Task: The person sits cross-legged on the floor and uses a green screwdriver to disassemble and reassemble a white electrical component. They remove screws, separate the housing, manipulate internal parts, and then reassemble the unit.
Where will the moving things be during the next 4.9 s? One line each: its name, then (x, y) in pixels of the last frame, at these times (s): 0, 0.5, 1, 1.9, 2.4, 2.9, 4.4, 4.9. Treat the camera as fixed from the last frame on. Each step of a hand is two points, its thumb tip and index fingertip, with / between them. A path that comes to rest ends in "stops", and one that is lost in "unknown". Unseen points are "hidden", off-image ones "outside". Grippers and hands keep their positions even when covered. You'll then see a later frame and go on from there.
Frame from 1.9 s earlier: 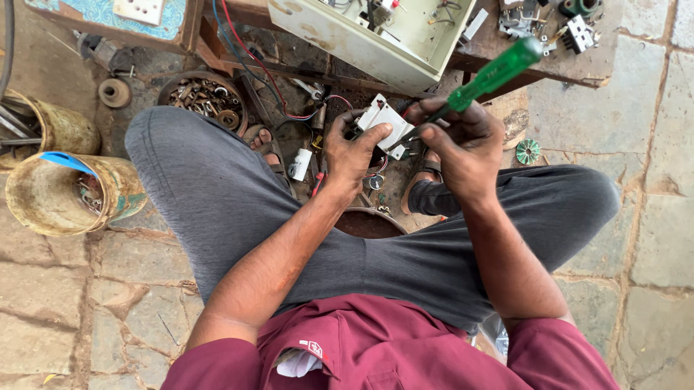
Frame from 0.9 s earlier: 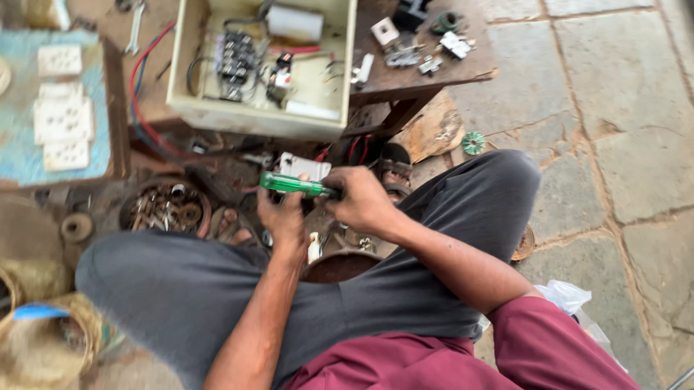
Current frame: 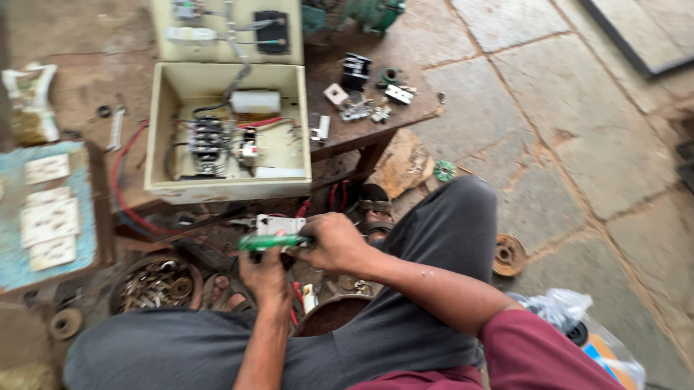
green-handled screwdriver: (280, 242) (276, 242) (281, 226) (332, 219) hidden hidden hidden (309, 220)
black and white contactor body: (276, 236) (276, 235) (252, 243) (216, 237) (262, 240) (265, 247) (273, 249) (237, 255)
white contactor base plate: (281, 226) (278, 229) (253, 236) (217, 230) (267, 234) (279, 248) hidden hidden
small white square coil: hidden hidden hidden hidden hidden hidden (286, 235) (282, 253)
left hand: (278, 236)/(261, 231) (278, 239)/(259, 232) (253, 240)/(230, 236) (210, 236)/(205, 231) (268, 237)/(253, 228) (231, 243)/(259, 224) (228, 239)/(263, 233) (183, 254)/(218, 239)
right hand: (295, 252)/(302, 239) (294, 254)/(297, 241) (302, 258)/(304, 244) (313, 243)/(318, 236) (272, 271)/(265, 212) (282, 250)/(278, 207) (307, 245)/(283, 210) (279, 245)/(278, 250)

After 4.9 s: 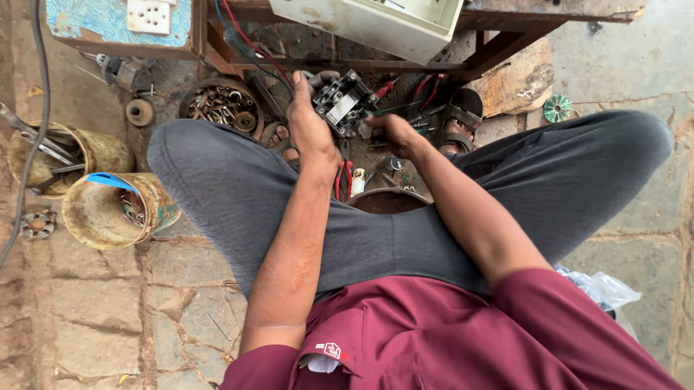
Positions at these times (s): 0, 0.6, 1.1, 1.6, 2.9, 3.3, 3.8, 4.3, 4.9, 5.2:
black and white contactor body: (344, 104) (348, 94) (352, 94) (368, 105) (364, 95) (435, 136) (428, 135) (410, 126) (417, 132) (417, 136)
left hand: (293, 74)/(332, 76) (304, 67)/(333, 66) (309, 66)/(336, 68) (331, 74)/(353, 77) (381, 92)/(347, 50) (466, 183)/(445, 106) (460, 167)/(436, 98) (443, 154)/(419, 98) (435, 160)/(426, 106) (426, 169)/(423, 114)
right hand: (367, 119)/(361, 124) (397, 89)/(399, 84) (361, 115)/(368, 94) (363, 109)/(370, 95) (407, 76)/(381, 94) (450, 91)/(428, 92) (445, 91)/(428, 89) (458, 89)/(426, 93) (447, 123)/(450, 111) (444, 134)/(449, 126)

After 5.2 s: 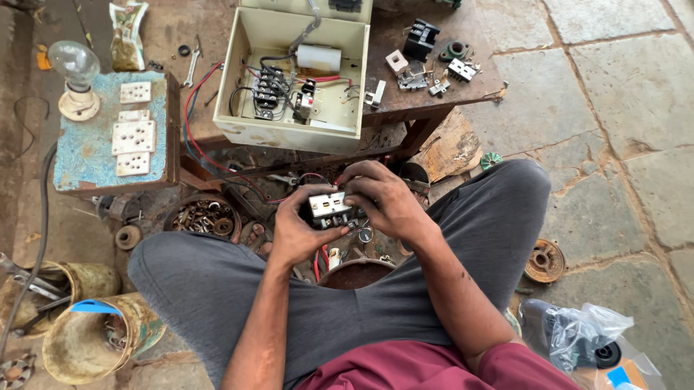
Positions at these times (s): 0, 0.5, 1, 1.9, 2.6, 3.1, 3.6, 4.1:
green-handled screwdriver: hidden hidden (332, 181) (332, 181) (332, 181) (344, 164) (359, 141) (368, 121)
black and white contactor body: (330, 209) (316, 202) (258, 184) (270, 184) (285, 183) (283, 175) (290, 176) (321, 193)
left hand: (347, 232)/(332, 192) (332, 228)/(319, 187) (233, 194)/(235, 159) (295, 197)/(263, 170) (278, 187)/(277, 167) (276, 174)/(271, 162) (282, 171)/(277, 160) (319, 185)/(314, 174)
right hand: (347, 202)/(348, 196) (353, 182)/(353, 180) (349, 203)/(359, 188) (339, 211)/(337, 195) (332, 199)/(330, 185) (331, 185)/(328, 188) (356, 156)/(349, 140) (358, 133)/(409, 85)

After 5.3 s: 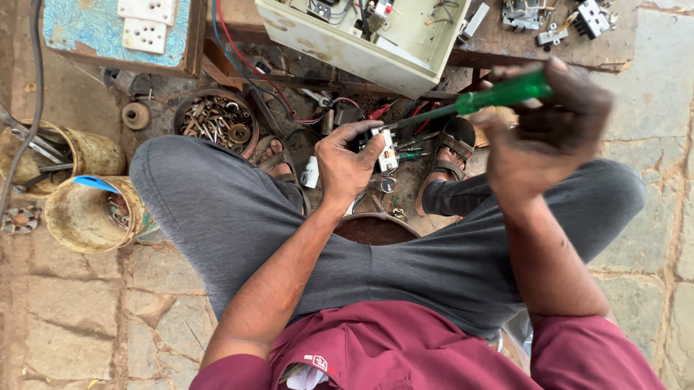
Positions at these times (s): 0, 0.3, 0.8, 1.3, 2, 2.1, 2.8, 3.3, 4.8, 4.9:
green-handled screwdriver: (468, 104) (467, 111) (476, 100) (507, 93) (480, 115) (476, 116) (467, 122) (515, 91) (457, 57) (457, 57)
black and white contactor body: (381, 149) (383, 152) (388, 154) (380, 145) (371, 134) (372, 134) (373, 138) (371, 139) (378, 156) (377, 157)
left hand: (385, 136)/(378, 124) (387, 140)/(381, 126) (392, 144)/(387, 131) (381, 132)/(379, 120) (370, 122)/(367, 108) (369, 123)/(368, 109) (371, 126)/(370, 115) (368, 126)/(365, 113) (366, 139)/(385, 122) (366, 139)/(385, 122)
right hand: (481, 107)/(559, 69) (510, 106)/(535, 86) (534, 85)/(549, 34) (497, 88)/(595, 35) (471, 120)/(552, 77) (466, 124)/(546, 82) (541, 116)/(544, 88) (556, 87)/(608, 62) (391, 146)/(395, 134) (392, 147)/(395, 133)

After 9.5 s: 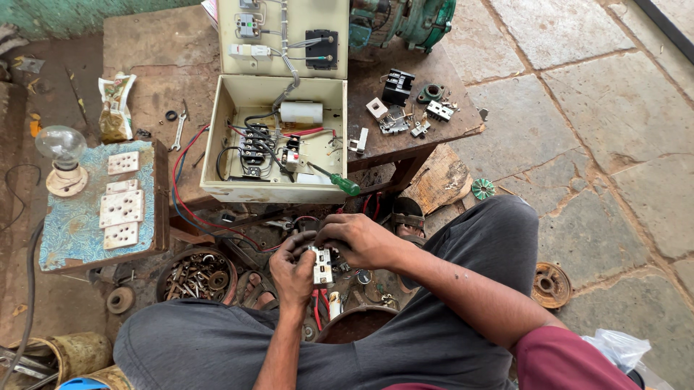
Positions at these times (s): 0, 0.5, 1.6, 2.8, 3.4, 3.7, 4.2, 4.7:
black and white contactor body: (319, 265) (320, 265) (314, 263) (311, 246) (310, 246) (309, 245) stops
left hand: (309, 252)/(312, 234) (310, 252)/(313, 234) (297, 246)/(300, 230) (306, 241)/(303, 228) (307, 244)/(304, 229) (306, 242)/(302, 228) (304, 243)/(298, 230) (304, 245)/(297, 230)
right hand: (326, 250)/(320, 241) (326, 250)/(326, 240) (330, 242)/(317, 232) (320, 261)/(326, 242) stops

